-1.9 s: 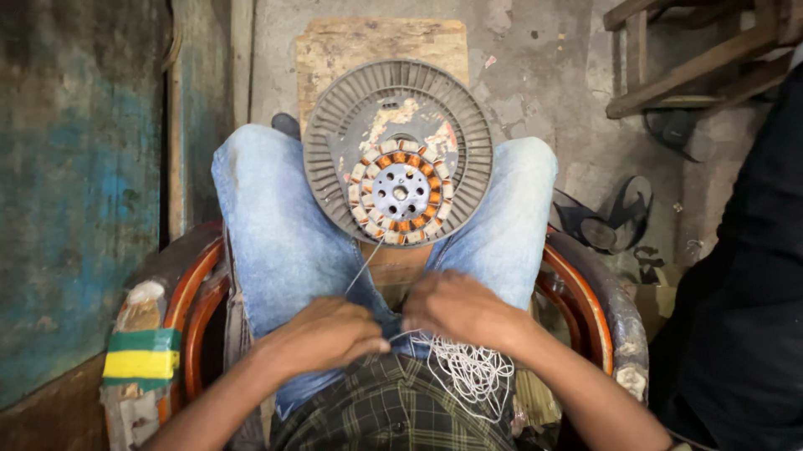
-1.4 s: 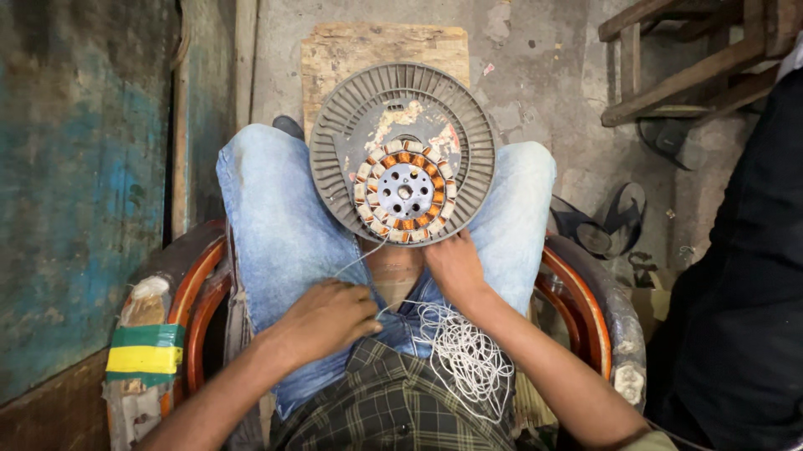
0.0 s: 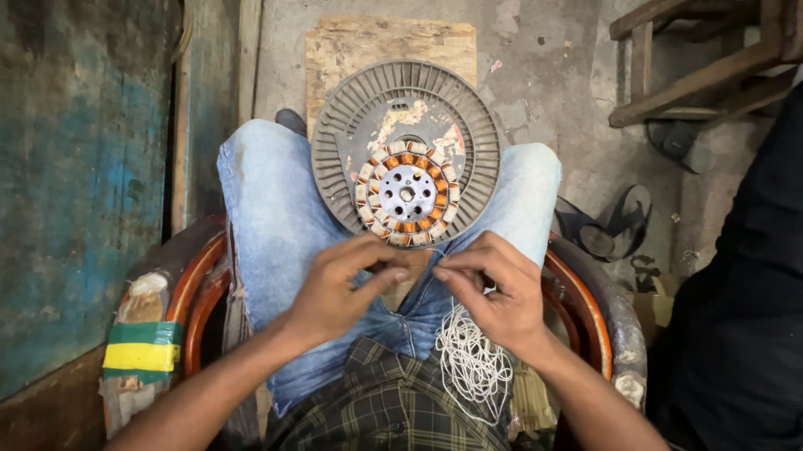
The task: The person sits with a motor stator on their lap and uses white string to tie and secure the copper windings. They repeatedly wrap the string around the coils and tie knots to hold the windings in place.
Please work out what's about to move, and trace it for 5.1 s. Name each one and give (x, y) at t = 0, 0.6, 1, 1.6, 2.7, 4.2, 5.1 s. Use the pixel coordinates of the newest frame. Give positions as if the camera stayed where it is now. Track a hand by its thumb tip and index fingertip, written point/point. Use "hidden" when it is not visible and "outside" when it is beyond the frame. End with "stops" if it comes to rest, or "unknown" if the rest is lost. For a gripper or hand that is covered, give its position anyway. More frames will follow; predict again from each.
white string: (472, 358) (468, 361) (466, 350) (465, 353) (465, 348) (456, 346) (448, 317)
left hand: (402, 274)/(400, 264) (404, 264)/(402, 278) (403, 270)/(395, 264) (411, 284)/(396, 281) (407, 274)/(399, 260) (435, 349)/(437, 332) (423, 317)/(434, 329)
right hand: (439, 274)/(444, 263) (430, 281)/(446, 279) (441, 229)/(452, 228) (433, 218)/(442, 218) (416, 212)/(421, 204) (440, 273)/(430, 268) outside

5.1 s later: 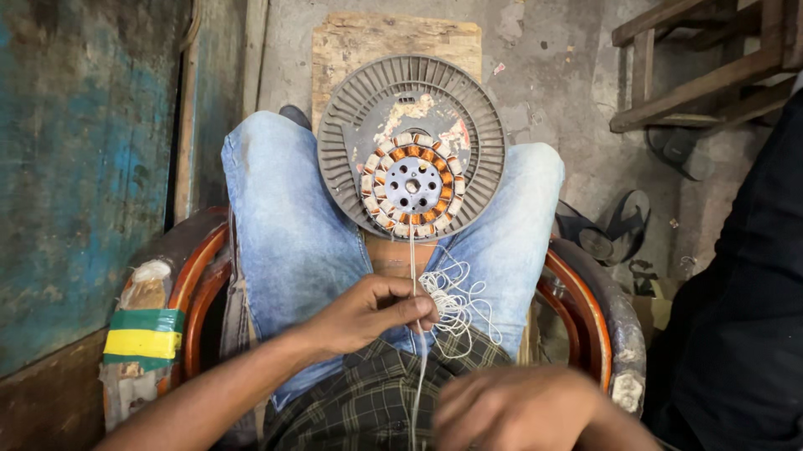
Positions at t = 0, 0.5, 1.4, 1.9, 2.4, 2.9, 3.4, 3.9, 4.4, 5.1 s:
white string: (449, 307) (445, 306) (443, 311) (437, 306) (406, 286) (406, 296) (400, 280) (400, 283) (410, 296) (399, 275)
left hand: (424, 308)/(435, 320) (408, 310)/(425, 309) (426, 349)/(430, 342) (386, 260)/(400, 235) (391, 266)/(404, 256) (394, 273)/(410, 265) (382, 250)/(392, 236) (392, 255)/(398, 247) (403, 272)/(410, 284) (425, 341)/(421, 340)
right hand: outside (598, 231)/(612, 229) (439, 275)/(431, 267) (534, 437)/(518, 414) (428, 273)/(441, 248) (406, 258)/(399, 252) (429, 264)/(440, 259) (416, 245)/(428, 243) (455, 450)/(454, 434) (430, 291)/(422, 286)

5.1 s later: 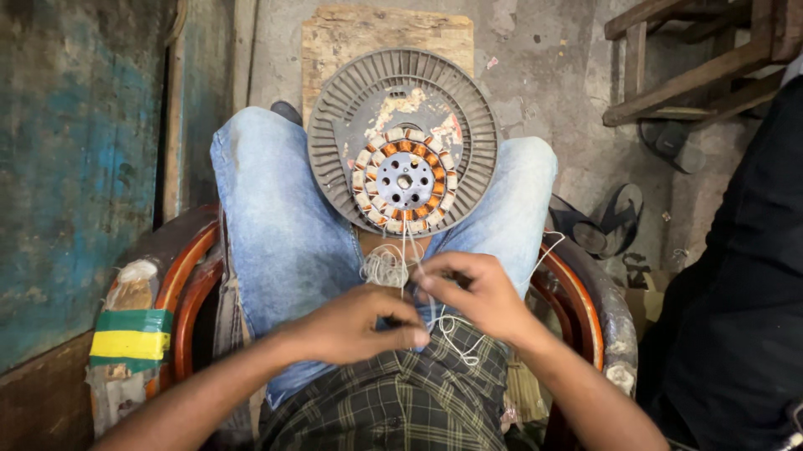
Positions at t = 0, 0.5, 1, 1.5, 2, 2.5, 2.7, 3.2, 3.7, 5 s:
white string: (395, 273) (409, 296) (421, 292) (436, 322) (433, 313) (429, 318) (431, 317) (428, 337) (437, 328) (448, 352)
left hand: (422, 339)/(417, 338) (418, 304)/(415, 310) (412, 302)/(418, 309) (416, 307)/(426, 295) (426, 329)/(430, 321) (431, 362)/(437, 356) (422, 340)/(423, 340) (421, 310)/(431, 310) (415, 297)/(427, 305) (427, 355)/(424, 354)
right hand: (426, 289)/(418, 284) (433, 323)/(431, 326) (468, 386)/(464, 384) (430, 302)/(413, 290) (438, 263)/(425, 261) (425, 274)/(424, 270) (427, 291)/(420, 285) (426, 331)/(427, 331) (457, 368)/(441, 367) (425, 285)/(410, 279)

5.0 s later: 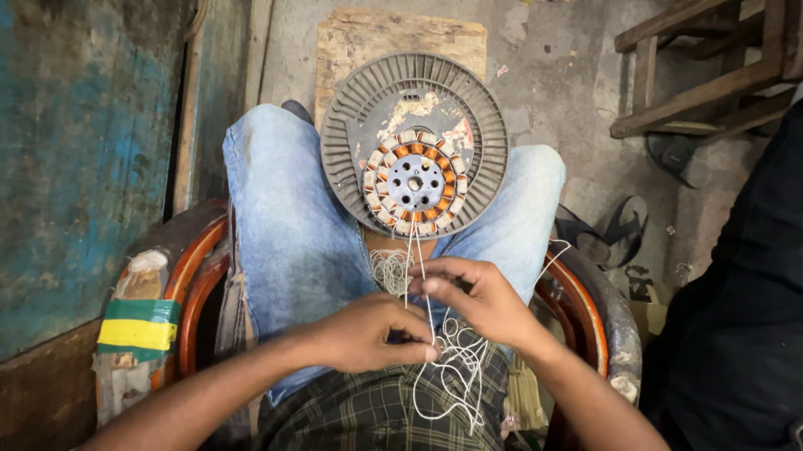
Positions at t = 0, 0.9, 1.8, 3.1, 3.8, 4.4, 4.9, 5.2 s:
white string: (452, 353) (450, 365) (459, 350) (453, 359) (459, 354) (455, 327) (457, 351) (457, 323)
left hand: (430, 355)/(427, 355) (431, 361)/(436, 334) (438, 360)/(431, 365) (422, 317)/(422, 322) (421, 342)/(416, 345) (417, 287)/(423, 300) (427, 349)/(423, 352) (422, 300)/(424, 309)
right hand: (430, 285)/(415, 279) (435, 357)/(423, 353) (432, 288)/(424, 275) (433, 307)/(423, 291) (427, 305)/(427, 283) (440, 439)/(435, 434) (438, 302)/(426, 296) (447, 421)/(440, 416)

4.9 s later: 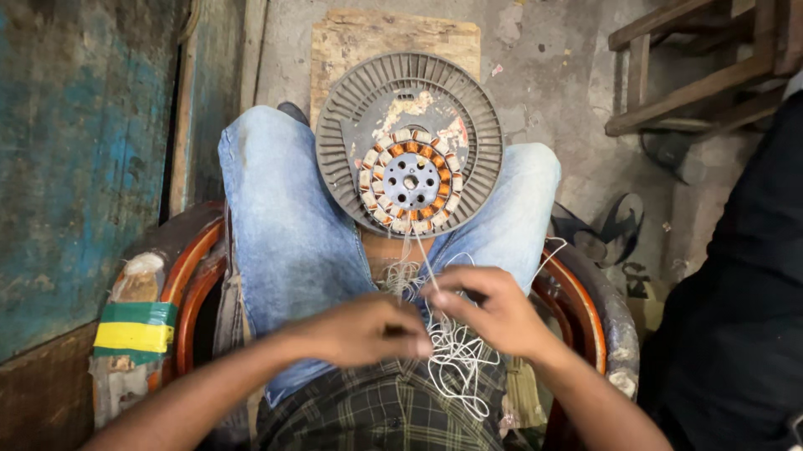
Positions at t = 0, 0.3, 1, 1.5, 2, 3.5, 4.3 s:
white string: (457, 351) (456, 323) (458, 325) (450, 347) (459, 350) (450, 319) (460, 352)
left hand: (427, 349)/(422, 353) (422, 300)/(423, 310) (418, 302)/(420, 312) (425, 344)/(429, 348) (425, 324)/(430, 340) (418, 310)/(430, 300) (426, 394)/(428, 390)
right hand: (437, 303)/(425, 297) (446, 420)/(439, 416) (446, 432)/(447, 424) (444, 379)/(438, 370) (472, 301)/(468, 303) (447, 408)/(427, 402) (436, 286)/(424, 270)

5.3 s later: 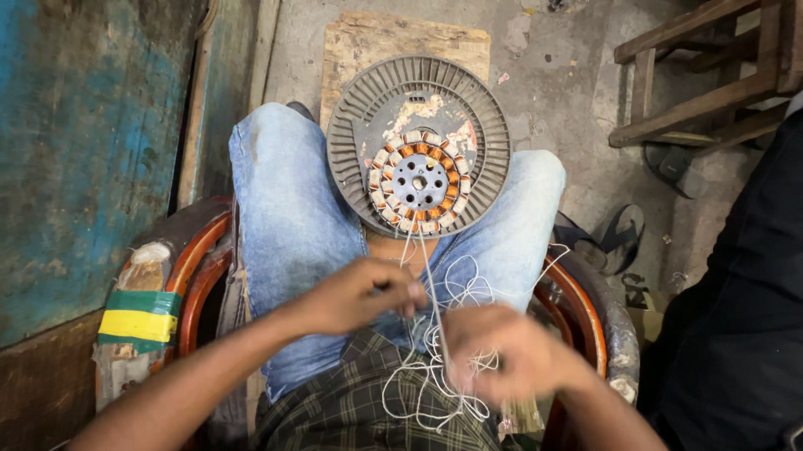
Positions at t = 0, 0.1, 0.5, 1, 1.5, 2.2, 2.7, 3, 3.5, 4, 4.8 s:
white string: (445, 351) (461, 331) (457, 359) (462, 327) (451, 365) (450, 373) (454, 364) (465, 322) (453, 369) (451, 363) (442, 381)
left hand: (420, 307)/(423, 317) (419, 285)/(427, 298) (430, 344)/(423, 343) (422, 302)/(429, 306) (423, 343)/(409, 348) (423, 296)/(414, 300) (418, 283)/(423, 261) (423, 302)/(428, 283) (412, 316)/(406, 304) (395, 330)/(371, 326) (384, 322)/(393, 256)
right hand: (461, 393)/(459, 389) outside/(463, 444) (432, 306)/(428, 289) (447, 443)/(429, 428) (433, 315)/(414, 272) (433, 321)/(432, 324) (439, 265)/(425, 258) (436, 419)/(412, 416) (417, 270)/(410, 265) (422, 275)/(409, 267) (413, 330)/(406, 323)

